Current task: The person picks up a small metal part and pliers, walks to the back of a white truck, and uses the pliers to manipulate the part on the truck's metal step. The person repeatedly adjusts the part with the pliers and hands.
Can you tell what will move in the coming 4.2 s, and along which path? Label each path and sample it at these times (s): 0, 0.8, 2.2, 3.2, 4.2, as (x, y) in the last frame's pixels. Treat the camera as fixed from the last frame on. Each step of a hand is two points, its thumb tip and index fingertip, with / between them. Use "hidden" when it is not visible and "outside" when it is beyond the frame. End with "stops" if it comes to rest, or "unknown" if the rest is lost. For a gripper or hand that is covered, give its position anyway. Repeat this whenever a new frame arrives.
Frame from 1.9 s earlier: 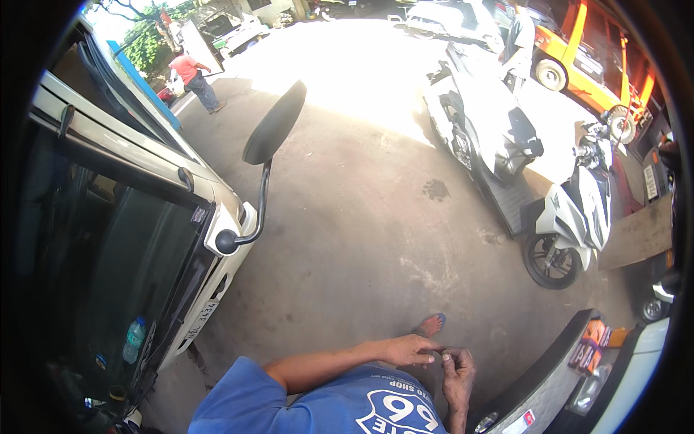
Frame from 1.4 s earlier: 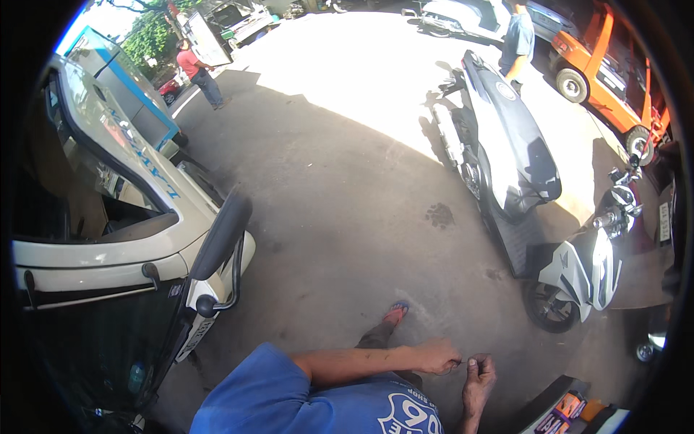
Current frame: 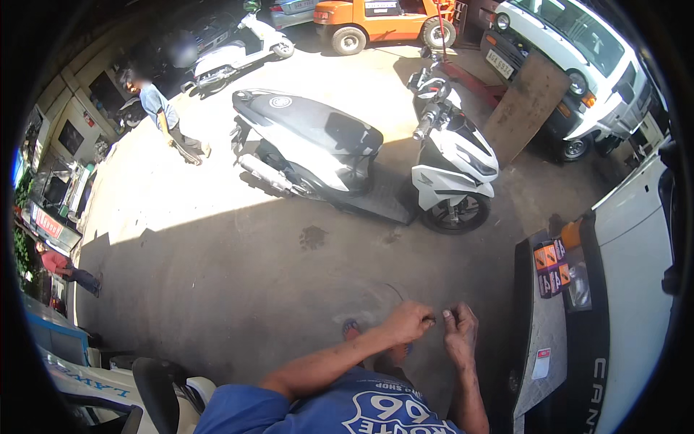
black wire with red end: (399, 295) (426, 407) outside outside outside
left hand: (432, 323)/(429, 319) (456, 406)/(455, 401) outside outside outside
right hand: (448, 315)/(450, 316) outside outside outside unknown

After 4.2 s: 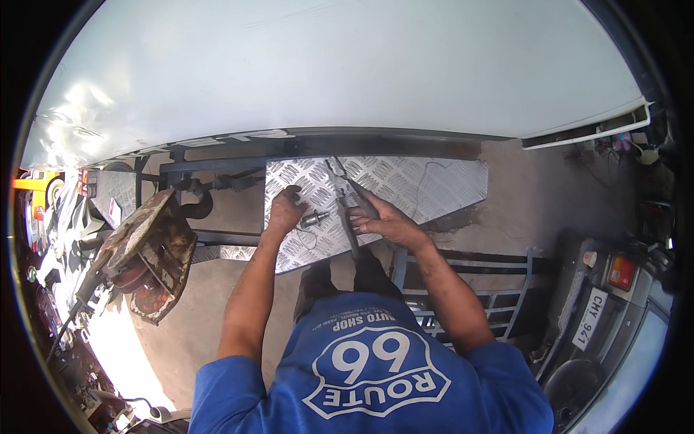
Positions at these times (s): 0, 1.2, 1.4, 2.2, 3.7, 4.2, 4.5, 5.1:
metal pliers: (345, 193) (430, 191) (471, 210) (458, 241) (293, 234) (322, 227) (297, 249) (312, 285)
black wire with red end: (305, 237) (287, 229) stops
thin gray wire: (425, 179) (425, 179) (425, 179) (464, 204) (260, 267) (237, 302) (228, 317) (297, 302)
left hand: (305, 204)/(298, 191) (366, 213)/(363, 205) (380, 228)/(386, 216) (411, 237)/(420, 233) (328, 243)/(327, 238) (292, 250)/(319, 248) (328, 262)/(324, 257) (343, 292)/(346, 287)
right hand: (362, 227)/(354, 187) (432, 233)/(444, 182) (462, 235)/(471, 204) (436, 275)/(440, 257) (345, 261)/(341, 250) (354, 260)/(368, 256) (338, 278)/(346, 240) (341, 300)/(344, 266)

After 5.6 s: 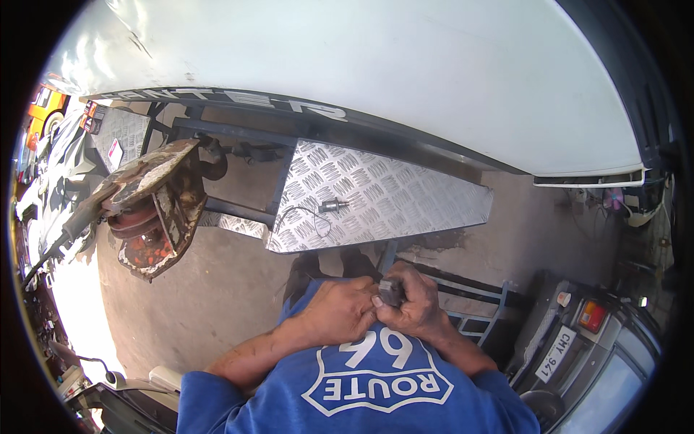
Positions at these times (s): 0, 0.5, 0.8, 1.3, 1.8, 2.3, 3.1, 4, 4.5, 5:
metal pliers: (391, 291) (422, 287) (396, 302) (466, 255) (434, 223) (444, 223) (448, 237) (331, 216) (336, 219) (351, 220)
black wire with red end: (300, 209) (300, 209) (300, 209) (300, 209) (300, 209) (316, 219) (302, 216) (301, 234) (300, 220) (315, 227)
thin gray wire: hidden hidden hidden (350, 260) (387, 219) (400, 192) stops
left hand: (377, 310)/(374, 304) (391, 308)/(386, 302) (384, 323)/(387, 318) (344, 275)/(341, 284) (336, 228)/(339, 216) (314, 221)/(305, 211) (275, 231)/(273, 226) (280, 237)/(278, 236) (287, 206)/(289, 208) (278, 197)/(283, 198)
right hand: (373, 302)/(387, 279) (399, 287)/(407, 274) (379, 317)/(391, 297) (450, 256)/(456, 253) (420, 213)/(419, 218) (438, 208)/(437, 214) (439, 225)/(442, 233) (324, 231)/(332, 226) (313, 219)/(317, 214) (344, 196)/(339, 197)

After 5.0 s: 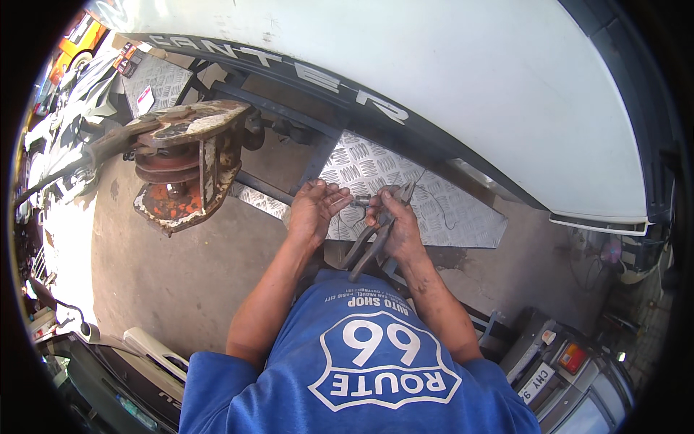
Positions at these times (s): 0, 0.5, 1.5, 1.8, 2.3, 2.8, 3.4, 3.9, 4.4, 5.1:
metal pliers: (388, 217) (392, 217) (384, 228) (377, 210) (374, 186) (373, 196) (362, 210) stops
black wire with red end: (349, 217) (365, 203) (325, 199) (320, 192) (335, 215) (344, 216) (342, 209) (344, 215) stops
left hand: (321, 180)/(325, 182) (353, 187)/(359, 188) (324, 194)/(332, 191) (316, 184)/(321, 181) (333, 206)/(332, 210) (348, 215)/(343, 211) (351, 223)/(348, 224) (352, 226)/(348, 226) stops
right hand: (388, 193)/(381, 193) (389, 196)/(383, 197) (372, 236)/(366, 225) (356, 230)/(360, 214) (353, 204)/(358, 188) (363, 219)/(359, 192) (369, 241)/(352, 217) (363, 247)/(349, 217) (357, 242)/(353, 211) (359, 241)/(352, 213)

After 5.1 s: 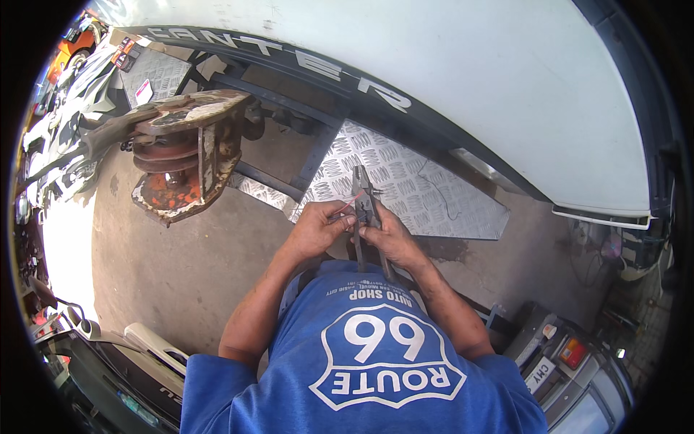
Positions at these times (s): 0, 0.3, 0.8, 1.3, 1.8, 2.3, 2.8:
metal pliers: (363, 201) (364, 201) (359, 198) (367, 235) (488, 243) (409, 203) (410, 208)
black wire with red end: (347, 206) (346, 204) (343, 200) (353, 242) (325, 229) (343, 189) hidden
left hand: (352, 220)/(353, 218) (352, 219)/(352, 216) (346, 212)/(344, 212) (351, 259)/(353, 263) (328, 246)/(334, 254) (354, 205)/(346, 192) (353, 199)/(356, 188)
right hand: (361, 231)/(354, 202) (360, 229)/(354, 202) (354, 222)/(355, 201) (371, 255)/(372, 232) (478, 250)/(487, 239) (404, 214)/(418, 198) (445, 208)/(445, 204)

